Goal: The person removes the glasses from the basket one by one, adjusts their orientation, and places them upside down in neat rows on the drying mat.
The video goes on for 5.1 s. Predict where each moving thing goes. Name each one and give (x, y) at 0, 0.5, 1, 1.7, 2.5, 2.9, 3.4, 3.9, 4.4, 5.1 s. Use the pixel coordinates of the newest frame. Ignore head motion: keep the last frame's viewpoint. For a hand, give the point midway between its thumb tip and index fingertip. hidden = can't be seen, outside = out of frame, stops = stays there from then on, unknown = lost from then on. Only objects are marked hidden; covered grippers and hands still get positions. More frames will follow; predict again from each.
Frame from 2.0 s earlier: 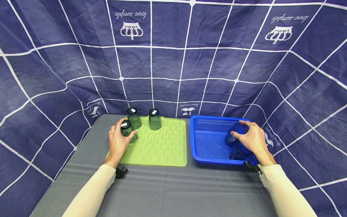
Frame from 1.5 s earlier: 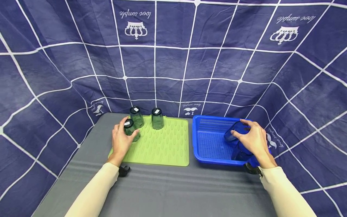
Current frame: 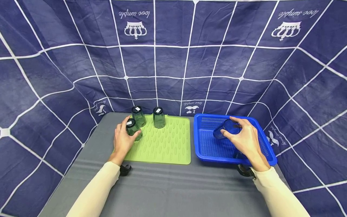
dark translucent drinking glass: (225, 130) (221, 130) (218, 129) (212, 128) (200, 129) (194, 132) (188, 136) (185, 139) (182, 140) (180, 140)
left hand: (131, 125) (130, 125) (129, 125) (140, 123) (163, 129) (169, 131) (172, 137) (175, 139) (176, 142) (172, 143)
right hand: (226, 125) (222, 125) (219, 125) (213, 123) (202, 124) (196, 127) (195, 132) (197, 134) (196, 135) (192, 135)

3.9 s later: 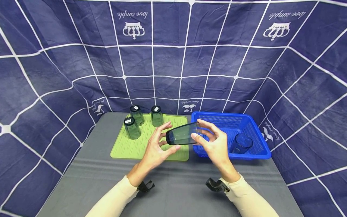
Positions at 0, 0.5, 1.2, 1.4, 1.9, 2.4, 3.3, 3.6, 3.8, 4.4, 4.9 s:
dark translucent drinking glass: (183, 134) (180, 136) (178, 136) (178, 137) (177, 138) (176, 137) (171, 133) (168, 131) (165, 131) (160, 130) (158, 129)
left hand: (173, 135) (175, 138) (171, 139) (170, 140) (170, 139) (169, 139) (163, 133) (160, 130) (158, 130) (155, 128) (154, 127)
right hand: (194, 129) (193, 131) (190, 131) (189, 133) (188, 134) (188, 134) (193, 133) (197, 133) (199, 132) (207, 131) (214, 131)

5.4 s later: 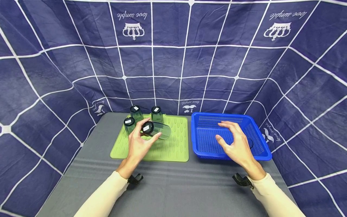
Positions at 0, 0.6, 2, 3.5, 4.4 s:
right hand: (217, 131) (219, 132) (227, 132) (235, 135) (234, 138)

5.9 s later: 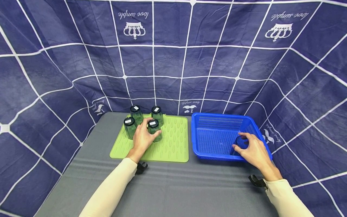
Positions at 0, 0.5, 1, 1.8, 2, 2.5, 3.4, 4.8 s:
dark translucent drinking glass: (240, 145) (240, 145) (240, 144) (238, 140) (238, 138) (234, 136) (224, 134) (198, 138)
left hand: (154, 126) (154, 126) (154, 125) (153, 125) (153, 124) (159, 122) (172, 124) (189, 140)
right hand: (236, 141) (236, 140) (238, 137) (237, 133) (237, 132) (234, 130) (224, 128) (204, 132)

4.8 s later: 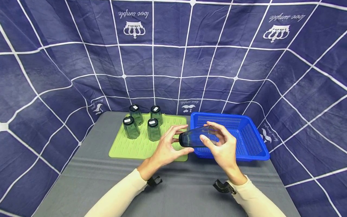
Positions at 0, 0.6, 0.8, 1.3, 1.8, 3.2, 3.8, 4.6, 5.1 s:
dark translucent drinking glass: (197, 137) (195, 136) (195, 136) (193, 136) (192, 137) (178, 135) (168, 135) (155, 132) (146, 132)
left hand: (189, 139) (189, 139) (188, 140) (185, 140) (183, 140) (170, 137) (161, 135) (147, 131) (139, 129)
right hand: (203, 131) (204, 130) (204, 130) (203, 132) (202, 133) (203, 131) (208, 132) (215, 133) (221, 133)

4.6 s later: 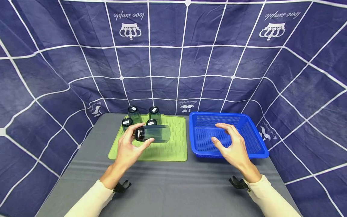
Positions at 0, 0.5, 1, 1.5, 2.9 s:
dark translucent drinking glass: (153, 133) (144, 133) (140, 135) (134, 138) (124, 144)
left hand: (145, 132) (137, 131) (132, 132) (126, 133) (120, 139)
right hand: (213, 133) (219, 133) (222, 135) (224, 136) (229, 139)

